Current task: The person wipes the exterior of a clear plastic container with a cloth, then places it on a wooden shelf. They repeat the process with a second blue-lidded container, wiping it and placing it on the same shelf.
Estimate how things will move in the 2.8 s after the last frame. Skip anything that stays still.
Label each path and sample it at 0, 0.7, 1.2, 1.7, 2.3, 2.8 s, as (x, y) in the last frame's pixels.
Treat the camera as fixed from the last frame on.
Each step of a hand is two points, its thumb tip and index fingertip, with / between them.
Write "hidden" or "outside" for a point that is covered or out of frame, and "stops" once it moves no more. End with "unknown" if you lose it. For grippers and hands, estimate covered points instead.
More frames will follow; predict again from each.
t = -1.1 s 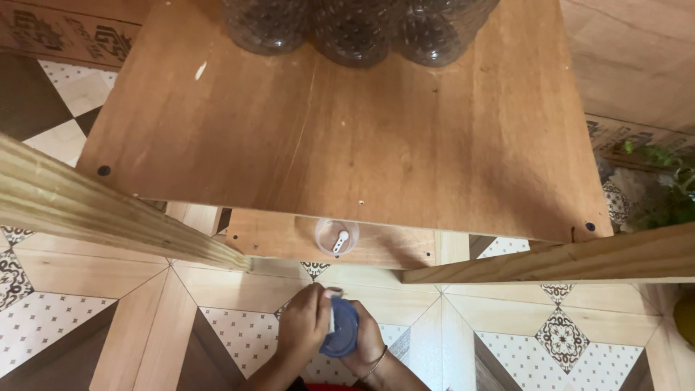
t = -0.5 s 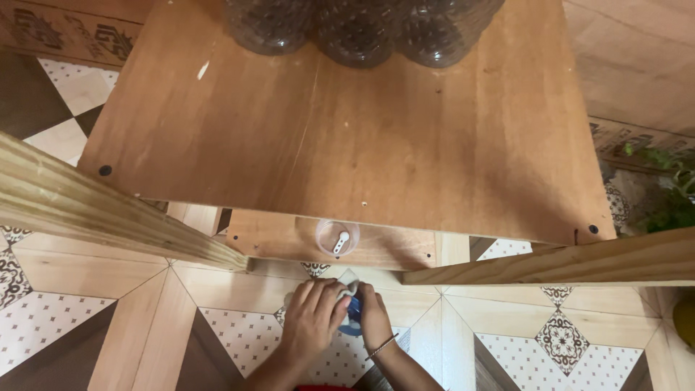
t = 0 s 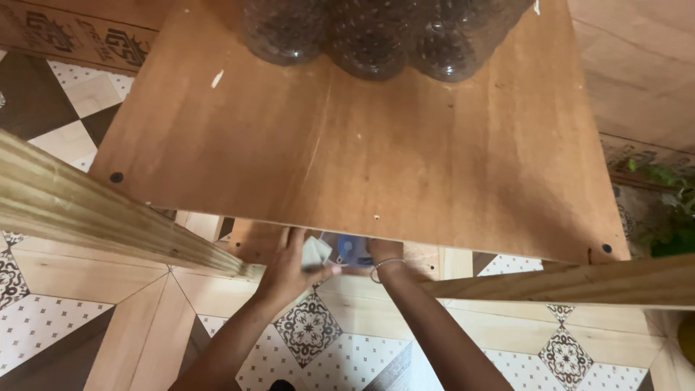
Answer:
blue round lid: (353, 249) (332, 245) (340, 241) (360, 240) (369, 255) (364, 257)
white cloth: (315, 252) (321, 251) (312, 243) (318, 254) (336, 256) (335, 294)
clear plastic container: (333, 247) (332, 249) (331, 250) (337, 249) (351, 253) (339, 259)
left hand: (337, 269)/(307, 216) (335, 259)/(315, 226) (323, 254)/(316, 231) (332, 240)/(339, 237) (355, 269)/(342, 235) (332, 286)/(349, 265)
right hand: (376, 211)/(365, 224) (325, 214)/(331, 202) (328, 252)/(332, 224) (349, 236)/(348, 231) (372, 229)/(359, 229) (370, 220)/(348, 228)

